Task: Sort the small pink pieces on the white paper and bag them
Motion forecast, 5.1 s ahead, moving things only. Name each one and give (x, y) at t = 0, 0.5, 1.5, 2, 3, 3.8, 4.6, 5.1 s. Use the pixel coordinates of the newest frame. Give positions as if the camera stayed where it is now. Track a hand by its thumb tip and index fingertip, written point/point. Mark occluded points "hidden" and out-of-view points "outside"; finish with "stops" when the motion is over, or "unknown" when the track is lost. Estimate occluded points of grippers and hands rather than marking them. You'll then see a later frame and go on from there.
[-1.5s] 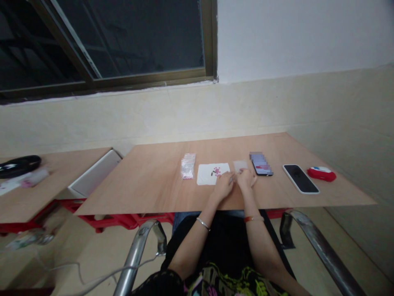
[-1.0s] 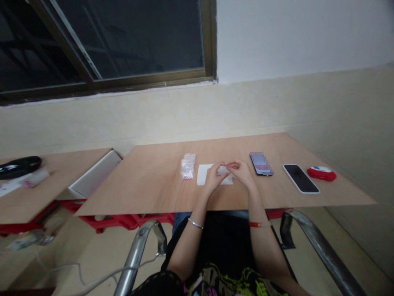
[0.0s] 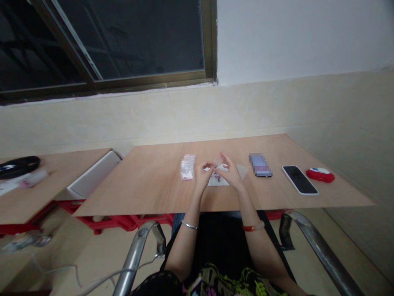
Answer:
small clear plastic bag: (219, 164) (219, 166) (216, 171) (230, 162) (218, 168) (228, 164) (220, 167) (221, 168)
left hand: (215, 167)/(215, 166) (212, 165)/(215, 162) (213, 176)/(215, 168) (213, 176)/(217, 173) (214, 163)/(214, 157) (218, 177)/(220, 173) (214, 161)/(213, 155) (212, 169)/(215, 165)
right hand: (215, 169)/(221, 153) (214, 169)/(224, 154) (210, 181)/(211, 164) (225, 162)/(233, 155) (213, 173)/(219, 164) (222, 165)/(229, 158) (216, 170)/(222, 160) (217, 168)/(223, 159)

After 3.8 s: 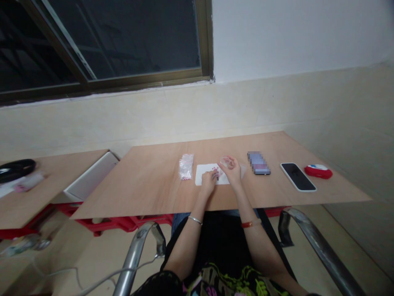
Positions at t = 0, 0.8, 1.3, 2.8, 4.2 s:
small clear plastic bag: (226, 163) (218, 166) (219, 167) (216, 170) (223, 165)
left hand: (216, 176)/(218, 172) (212, 160)/(211, 155) (210, 168)/(213, 164) (208, 165)/(206, 160) (216, 178)/(219, 176)
right hand: (220, 164)/(227, 157) (214, 170)/(220, 159) (215, 168)/(221, 158) (211, 176)/(214, 165) (219, 166)/(222, 158)

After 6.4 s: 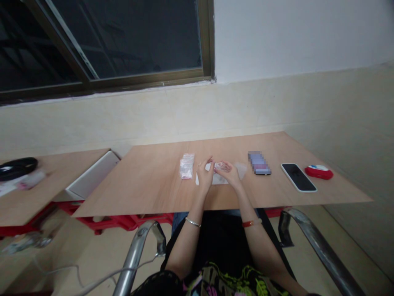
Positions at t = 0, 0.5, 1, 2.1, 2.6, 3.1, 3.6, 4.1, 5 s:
left hand: (213, 163)/(213, 157) (212, 168)/(213, 164) (214, 176)/(217, 176) (219, 167)/(221, 162) (219, 174)/(219, 171) (217, 174)/(218, 171) (211, 160)/(209, 158) (221, 167)/(221, 167) (212, 164)/(213, 167)
right hand: (216, 171)/(220, 162) (216, 170)/(221, 161) (219, 168)/(223, 160) (217, 171)/(220, 162) (219, 167)/(225, 160) (222, 165)/(228, 158) (214, 169)/(220, 160) (216, 170)/(221, 159) (225, 162)/(223, 161)

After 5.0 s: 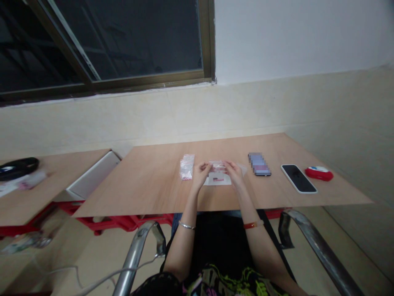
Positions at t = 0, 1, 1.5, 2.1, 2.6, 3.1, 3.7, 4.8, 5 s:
left hand: (212, 164)/(213, 167) (223, 175)/(221, 172) (213, 162)/(214, 164) (212, 163)/(214, 166) (216, 164)/(216, 165) (216, 164)/(216, 165) (217, 164)/(219, 168) (216, 174)/(216, 173) (210, 173)/(209, 172)

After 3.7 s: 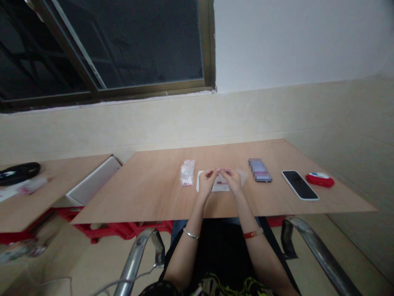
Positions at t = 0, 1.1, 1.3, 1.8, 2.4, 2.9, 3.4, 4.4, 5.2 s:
small clear plastic bag: (219, 175) (220, 176) (214, 173) (197, 176) (185, 177) (186, 180) stops
small clear plastic bag: (243, 177) (243, 177) (243, 177) (243, 177) (243, 177) (238, 176) (234, 176) (239, 177) (239, 178)
left hand: (218, 170)/(220, 173) (217, 179)/(217, 179) (211, 179)/(211, 178) (192, 178)/(191, 177) (181, 182)/(180, 179) (211, 175)/(207, 168) (230, 183)/(230, 176) (232, 184)/(232, 181) (230, 184)/(231, 180)
right hand: (220, 170)/(219, 170) (226, 167)/(220, 170) (222, 170)/(217, 170) (203, 181)/(203, 176) (188, 182)/(186, 179) (226, 168)/(225, 162) unknown

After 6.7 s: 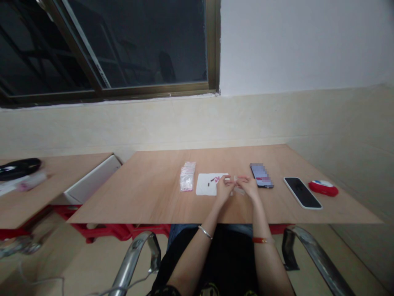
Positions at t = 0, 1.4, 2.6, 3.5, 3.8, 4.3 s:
small clear plastic bag: (238, 187) (226, 178) (222, 182) (223, 179) (231, 176) (231, 174)
left hand: (236, 184)/(231, 177) (223, 179)/(227, 174) (222, 183)/(222, 179) (216, 174)/(217, 175) (215, 182)/(217, 179) (219, 185)/(221, 184)
right hand: (237, 182)/(238, 179) (227, 175)/(228, 175) (216, 190)/(216, 175) (219, 183)/(225, 174) (224, 179)/(229, 172) (224, 177)/(230, 171)

